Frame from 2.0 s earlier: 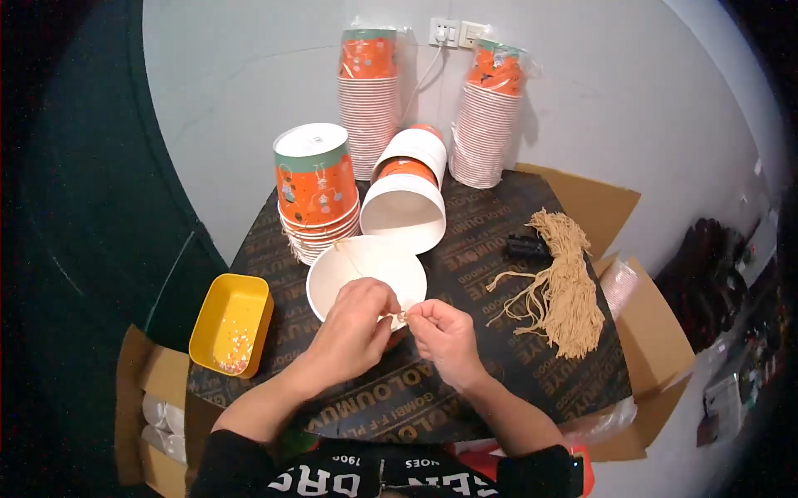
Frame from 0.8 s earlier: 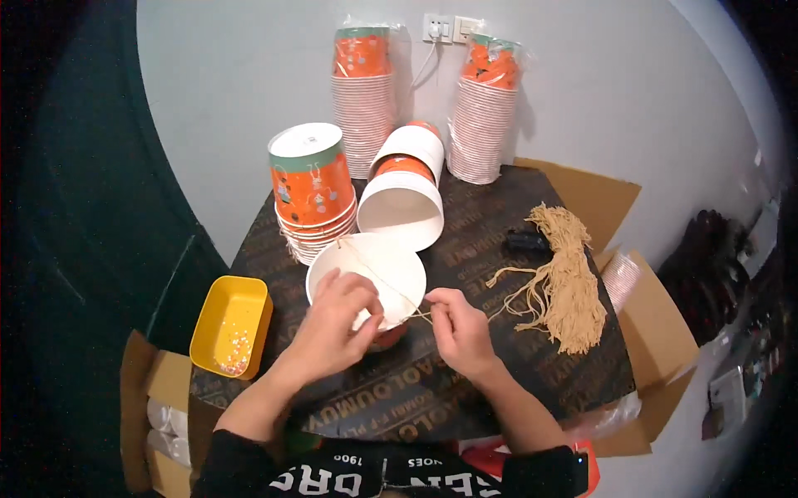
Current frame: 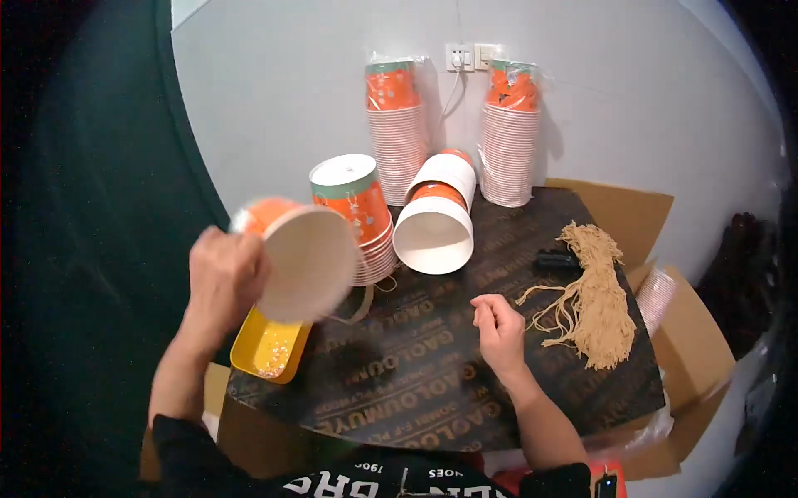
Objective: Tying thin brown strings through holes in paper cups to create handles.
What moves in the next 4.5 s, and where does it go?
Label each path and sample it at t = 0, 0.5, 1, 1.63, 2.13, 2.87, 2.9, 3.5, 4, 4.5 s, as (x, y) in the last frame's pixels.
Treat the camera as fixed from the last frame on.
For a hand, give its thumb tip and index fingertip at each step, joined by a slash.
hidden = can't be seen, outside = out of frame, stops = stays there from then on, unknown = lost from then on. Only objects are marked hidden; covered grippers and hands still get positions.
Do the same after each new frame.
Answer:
orange and green paper cup: (294, 255) (267, 150) (329, 166) (344, 199) stops
orange and green paper cup: (433, 239) (433, 239) (433, 239) (433, 239) (434, 240) (441, 251) (439, 252) (441, 300) (437, 306) (437, 306)
thin brown string: (355, 317) (292, 221) hidden hidden hidden hidden hidden hidden hidden hidden
thin brown string: hidden hidden hidden hidden hidden hidden hidden hidden (533, 317) (524, 335)
left hand: (259, 251)/(253, 260) (299, 156)/(299, 152) (376, 194)/(364, 189) (419, 271)/(411, 262) (403, 255)/(397, 230) (410, 245)/(409, 238) (404, 241)/(407, 236) (391, 235)/(405, 251) (383, 235)/(393, 248) (383, 238)/(393, 252)
right hand: (482, 303)/(476, 303) (472, 312)/(467, 312) (469, 316)/(463, 316) (467, 299)/(469, 291) (471, 249)/(481, 244) (482, 248)/(489, 252) (483, 247)/(491, 253) (493, 270)/(501, 288) (552, 289)/(549, 295) (528, 333)/(531, 328)

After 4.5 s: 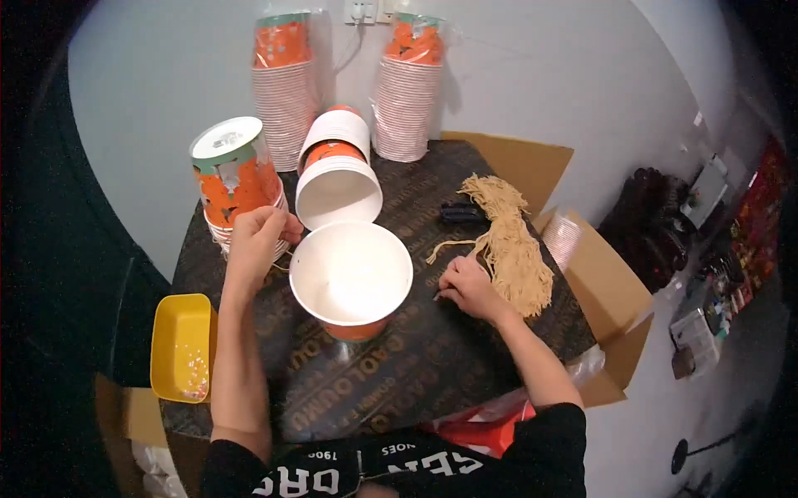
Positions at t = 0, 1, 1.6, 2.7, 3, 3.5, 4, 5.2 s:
orange and green paper cup: (352, 280) (350, 278) (347, 274) (359, 291) (360, 292) (346, 283) (334, 275) (318, 278)
thin brown string: (444, 294) (401, 288) (408, 282) (395, 282) (396, 282) (388, 283) (392, 288) (432, 276)
left hand: (283, 212)/(295, 226) (390, 292)/(377, 300) (391, 310)/(385, 301) (336, 284)/(339, 275) (339, 285)/(340, 280) (339, 304)/(342, 296) (346, 320)/(347, 310) (359, 309)/(353, 311)
right hand: (448, 292)/(449, 286) (402, 302)/(405, 297) (415, 285)/(417, 286) (404, 289)/(415, 294) (403, 291)/(415, 295) (390, 289)/(397, 289) (383, 293)/(390, 282) (379, 309)/(374, 302)

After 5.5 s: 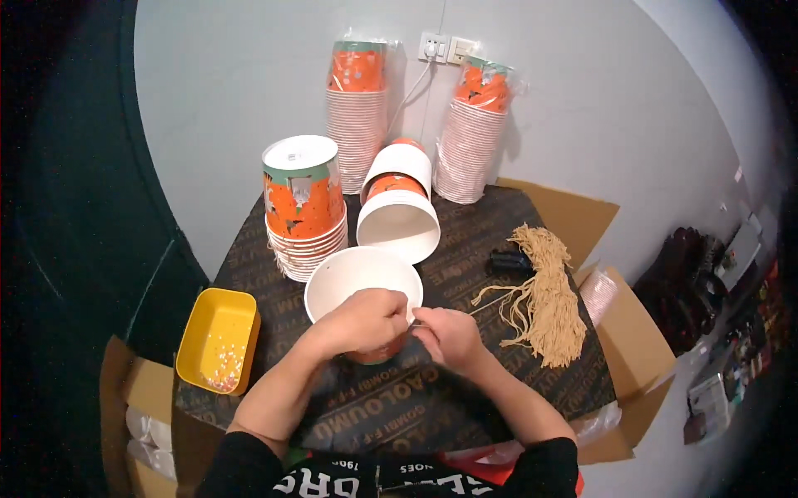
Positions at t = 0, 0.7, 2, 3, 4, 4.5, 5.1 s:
thin brown string: (476, 310) (467, 334) (413, 296) (409, 296) (410, 297) (406, 294) (402, 303)
left hand: (401, 319)/(396, 322) (402, 306)/(397, 310) (408, 308)/(403, 307) (403, 311)/(399, 304) (406, 303)/(397, 292) (399, 296)/(395, 294) (384, 289)/(379, 287)
right hand: (414, 332)/(416, 316) (406, 337)/(407, 333) (425, 306)/(418, 292) (417, 299)/(414, 294) (419, 294)/(412, 302) (416, 305)/(414, 304) (416, 303)/(415, 299)

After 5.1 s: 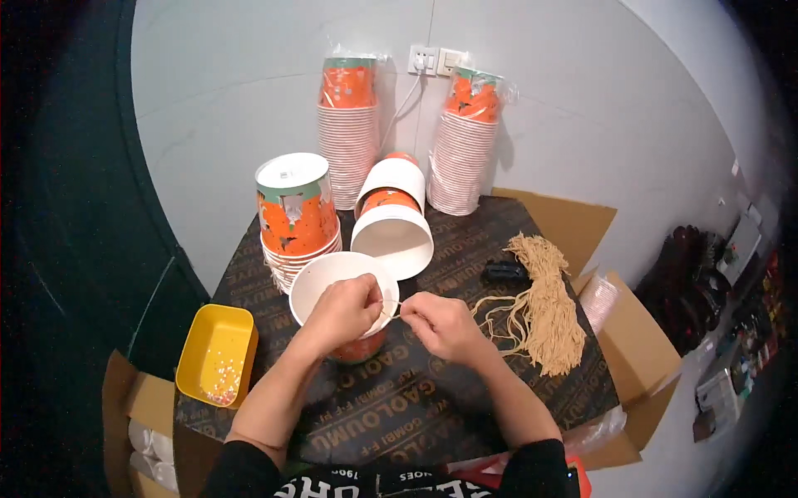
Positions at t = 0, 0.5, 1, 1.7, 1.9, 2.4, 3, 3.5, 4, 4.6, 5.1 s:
orange and green paper cup: (347, 306) (352, 305) (352, 305) (352, 305) (352, 305) (352, 305) (361, 306) (362, 313) (375, 337) (362, 320) (361, 323)
thin brown string: (395, 316) (397, 313) (395, 312) (396, 310) (398, 312) (398, 310) (433, 308) (439, 325) (448, 348) (444, 276) (413, 283)
left hand: (377, 304)/(372, 301) (384, 321)/(383, 315) (388, 314)/(384, 312) (387, 306)/(386, 300) (390, 308)/(389, 303) (388, 309)/(385, 305) (389, 326)/(384, 325) (347, 256)/(355, 260) (374, 296)/(348, 307) (370, 266)/(347, 282) (360, 263)/(346, 276)
right hand: (408, 316)/(407, 313) (398, 307)/(399, 308) (398, 311)/(397, 307) (398, 309)/(393, 314) (398, 309)/(392, 315) (402, 306)/(398, 309) (444, 275)/(446, 272) (399, 317)/(402, 323) (429, 285)/(420, 291) (529, 269)/(508, 296) (450, 298)/(429, 286)

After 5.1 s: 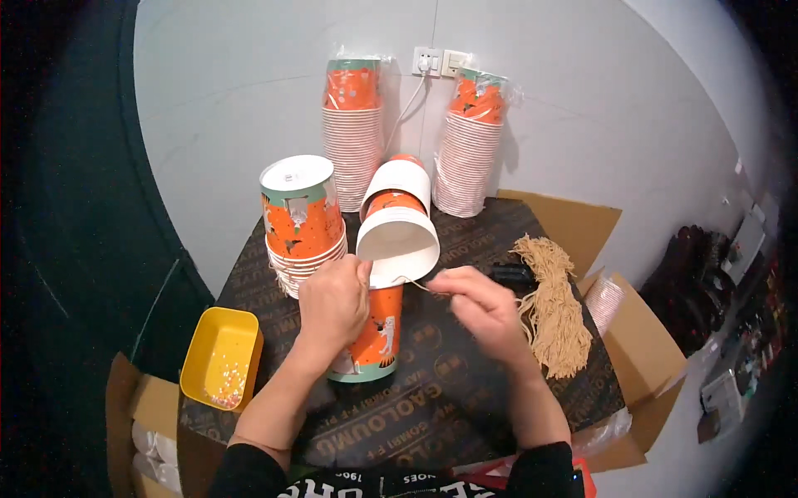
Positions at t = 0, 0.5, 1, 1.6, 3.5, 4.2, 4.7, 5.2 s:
orange and green paper cup: (368, 327) (362, 328) (375, 329) (379, 323) (382, 320) (379, 292) (360, 288) (356, 300)
thin brown string: (420, 286) (404, 298) (421, 283) (416, 280) (419, 275) (403, 260) (399, 256) (394, 264)
left hand: (367, 266)/(353, 279) (387, 304)/(381, 297) (373, 305)/(373, 300) (377, 295)/(377, 292) (392, 308)/(389, 305) (393, 317)/(388, 316) (392, 333)/(397, 327) (390, 335)/(390, 333)
right hand: (458, 301)/(437, 290) (409, 319)/(406, 306) (434, 298)/(428, 289) (430, 303)/(428, 291) (424, 315)/(429, 313) (419, 313)/(421, 304) (412, 331)/(411, 326) (408, 338)/(405, 330)

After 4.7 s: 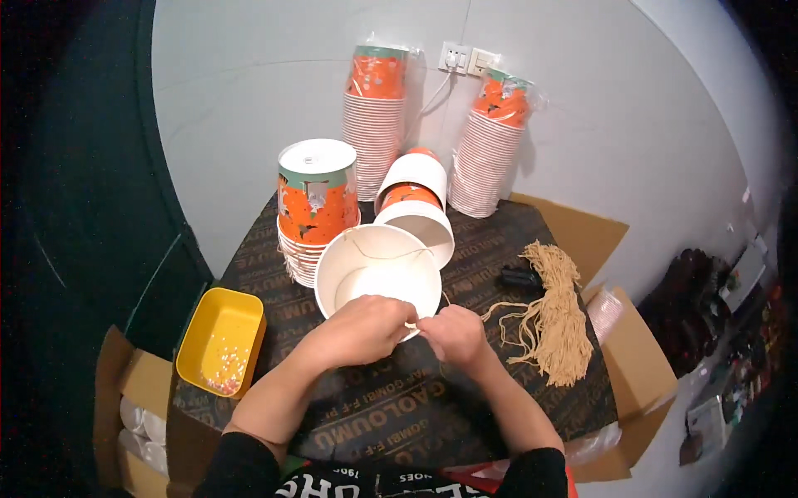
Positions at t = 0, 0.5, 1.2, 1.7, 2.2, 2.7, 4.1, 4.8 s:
orange and green paper cup: (377, 281) (372, 294) (373, 305) (378, 308) (378, 308) (378, 308) (378, 308) (385, 309)
thin brown string: (416, 251) (411, 259) (420, 282) (423, 283) (419, 295) (420, 297) (426, 298) (428, 300)
left hand: (403, 329)/(407, 323) (400, 330)/(400, 328) (405, 310)/(396, 317) (412, 304)/(406, 314) (412, 296)/(413, 305) (413, 288)/(419, 290) (426, 329)/(417, 332) (429, 324)/(421, 335)
right hand: (422, 328)/(422, 323) (418, 335)/(416, 327) (417, 325)/(417, 317) (420, 324)/(418, 313) (425, 319)/(425, 302) (411, 323)/(406, 322) (443, 303)/(445, 278) (437, 303)/(437, 290)

